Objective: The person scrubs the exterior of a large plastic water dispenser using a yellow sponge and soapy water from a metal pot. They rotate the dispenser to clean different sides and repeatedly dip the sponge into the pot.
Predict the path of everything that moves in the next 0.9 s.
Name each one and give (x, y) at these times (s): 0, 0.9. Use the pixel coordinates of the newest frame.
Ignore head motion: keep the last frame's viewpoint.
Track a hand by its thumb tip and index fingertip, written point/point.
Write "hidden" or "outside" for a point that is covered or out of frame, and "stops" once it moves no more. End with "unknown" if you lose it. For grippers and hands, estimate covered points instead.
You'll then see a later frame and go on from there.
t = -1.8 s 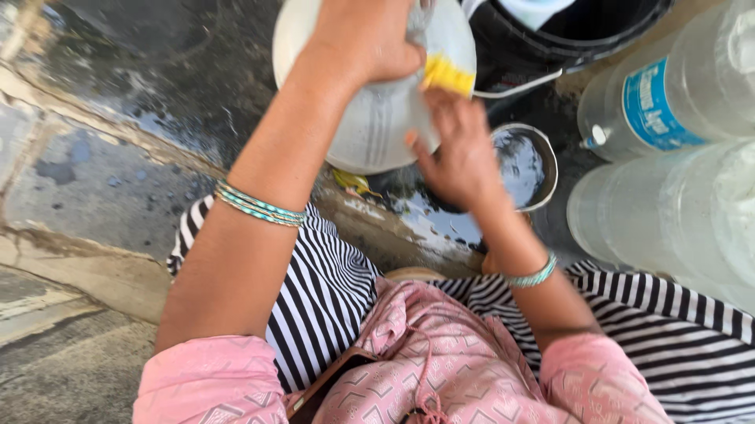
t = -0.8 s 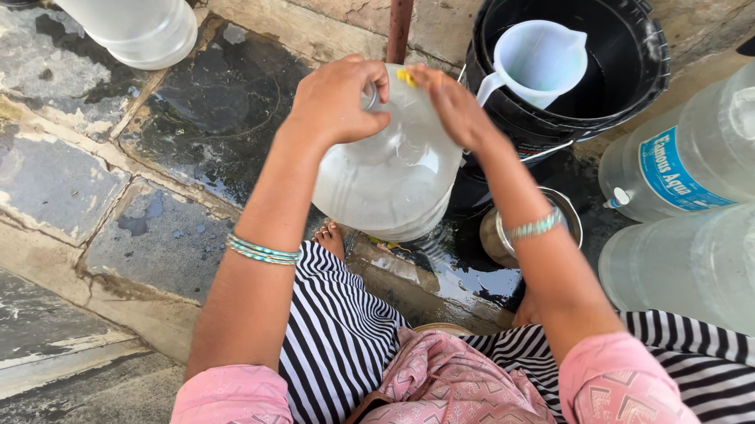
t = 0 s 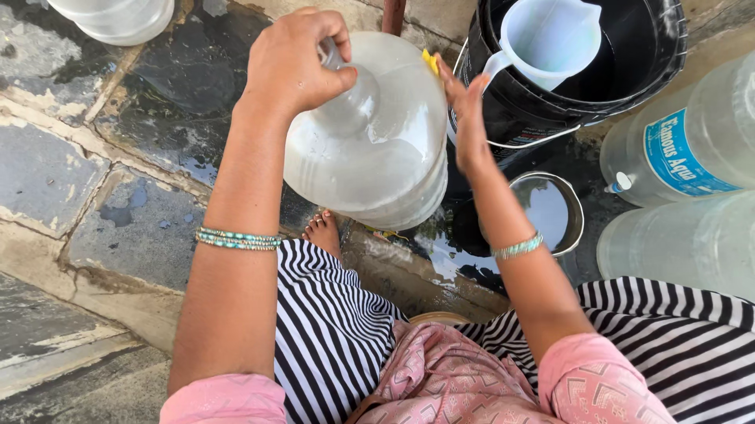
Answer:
large clear plastic water jug: (368, 132) (351, 124)
yellow sponge: (431, 62) (408, 164)
left hand: (348, 75)/(336, 58) (316, 58)/(288, 35)
right hand: (473, 90)/(442, 63) (387, 222)/(413, 163)

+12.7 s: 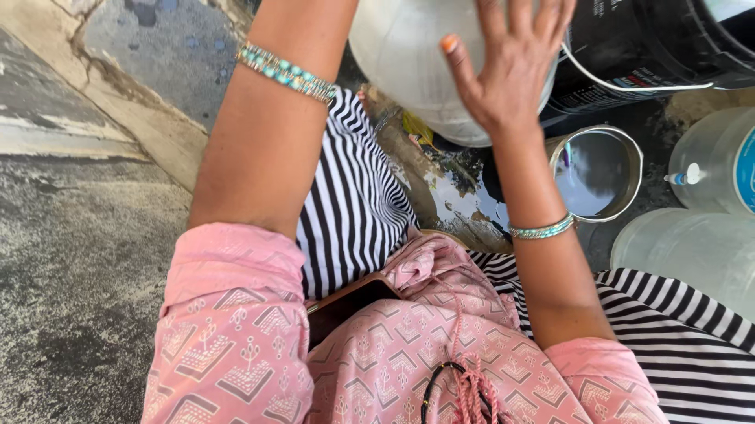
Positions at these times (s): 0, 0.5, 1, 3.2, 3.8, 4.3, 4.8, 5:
yellow sponge: hidden (516, 8) outside (545, 34) (550, 58) (553, 75) (546, 76) (552, 85)
right hand: (444, 38)/outside (444, 80)/(477, 7) (448, 69)/outside (533, 93)/(539, 53) (549, 107)/(530, 97) (567, 73)/(546, 70) (526, 97)/(547, 75) (553, 98)/(557, 79)

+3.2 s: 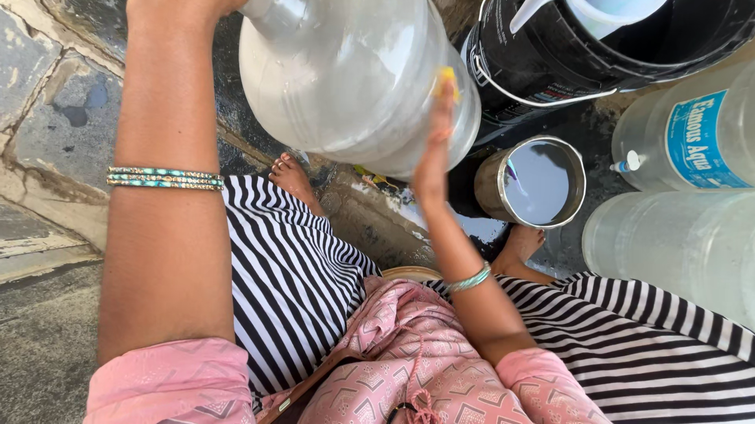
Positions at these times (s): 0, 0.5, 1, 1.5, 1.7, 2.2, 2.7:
large clear plastic water jug: hidden hidden (349, 83) (348, 83) (352, 81) (362, 75) (364, 62)
yellow sponge: (447, 82) (463, 96) (474, 105) (463, 114) (472, 119) (477, 127) (433, 7)
right hand: (448, 140)/(450, 96) (482, 131)/(464, 123) (484, 104)/(469, 100) (448, 139)/(466, 111) (473, 133)/(477, 110) (466, 139)/(479, 124) (454, 70)/(445, 11)

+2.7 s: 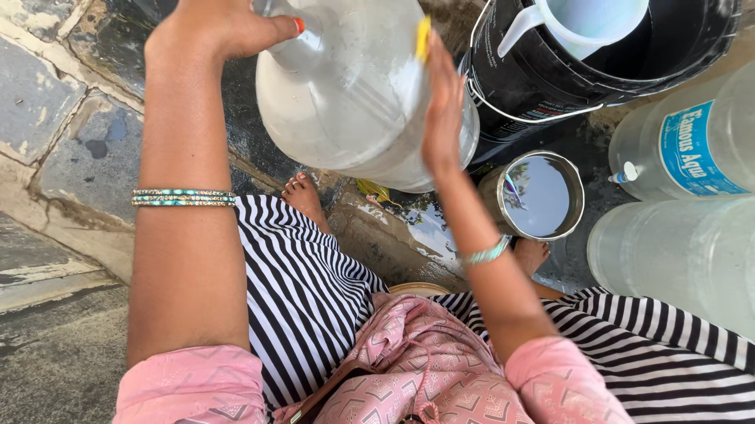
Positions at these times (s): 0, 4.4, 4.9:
yellow sponge: (423, 39) hidden (413, 95)
right hand: (444, 93)/(435, 42) (484, 129)/(465, 130) (401, 170)/(417, 111)

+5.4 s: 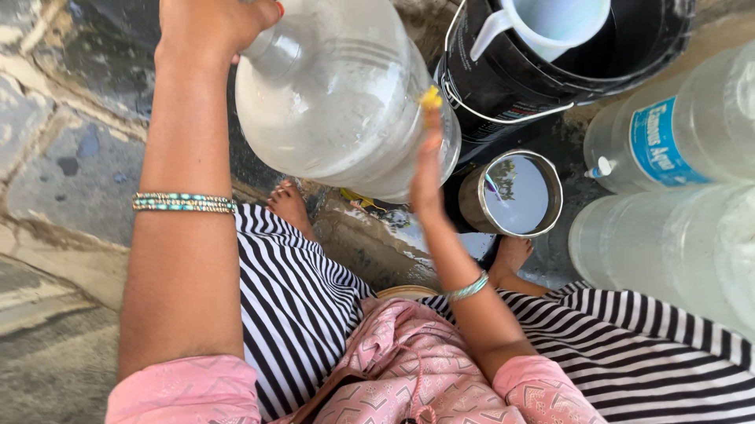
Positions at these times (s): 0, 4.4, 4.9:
yellow sponge: (431, 100) (370, 114) (381, 98)
right hand: (430, 148)/(438, 109) (363, 183)/(381, 112) (363, 171)/(372, 107)

